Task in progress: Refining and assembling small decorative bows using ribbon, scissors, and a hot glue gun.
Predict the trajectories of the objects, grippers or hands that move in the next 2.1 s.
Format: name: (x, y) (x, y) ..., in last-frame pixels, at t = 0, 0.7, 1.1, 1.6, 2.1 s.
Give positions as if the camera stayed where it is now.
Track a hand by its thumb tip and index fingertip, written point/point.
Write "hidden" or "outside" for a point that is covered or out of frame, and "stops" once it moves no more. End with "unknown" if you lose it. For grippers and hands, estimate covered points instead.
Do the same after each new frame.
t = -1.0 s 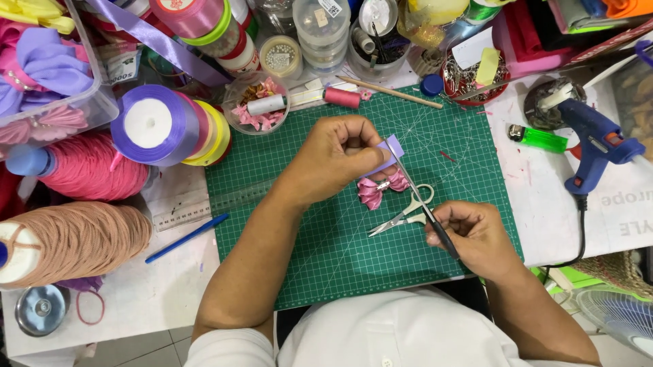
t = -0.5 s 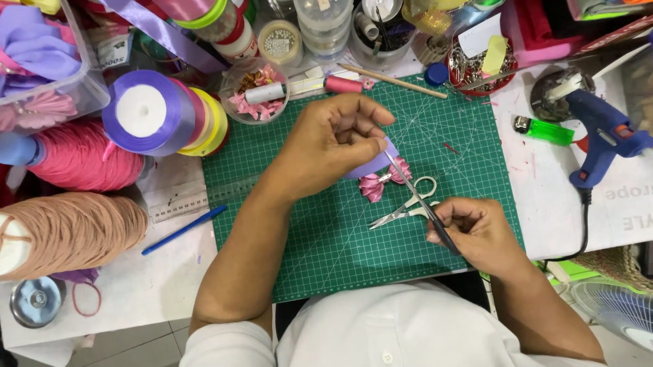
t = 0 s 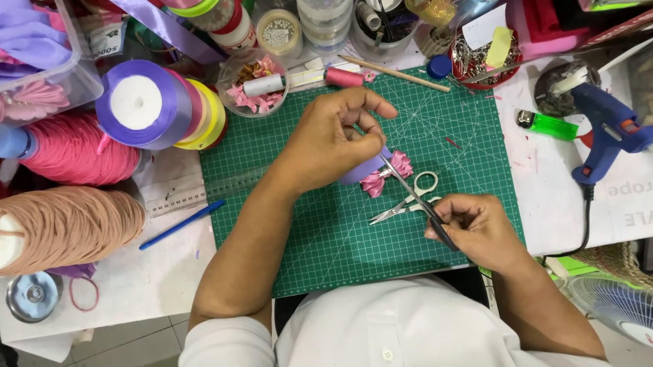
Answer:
black-handled scissors: (422, 204) (479, 152) (470, 148) stops
lavender ribbon strip: (362, 169) (321, 209) (321, 209) (321, 209) hidden
small lavender ribbon snippet: (386, 153) (362, 126) (397, 170) (403, 180) (404, 179)
left hand: (375, 140)/(394, 114) (357, 111)/(362, 97) (397, 158)/(403, 139) (395, 172)/(411, 152) (371, 187)/(371, 166)
right hand: (421, 233)/(430, 229) (491, 184)/(501, 167) (485, 172)/(492, 164) (406, 183)/(405, 184) (411, 186)/(412, 184)

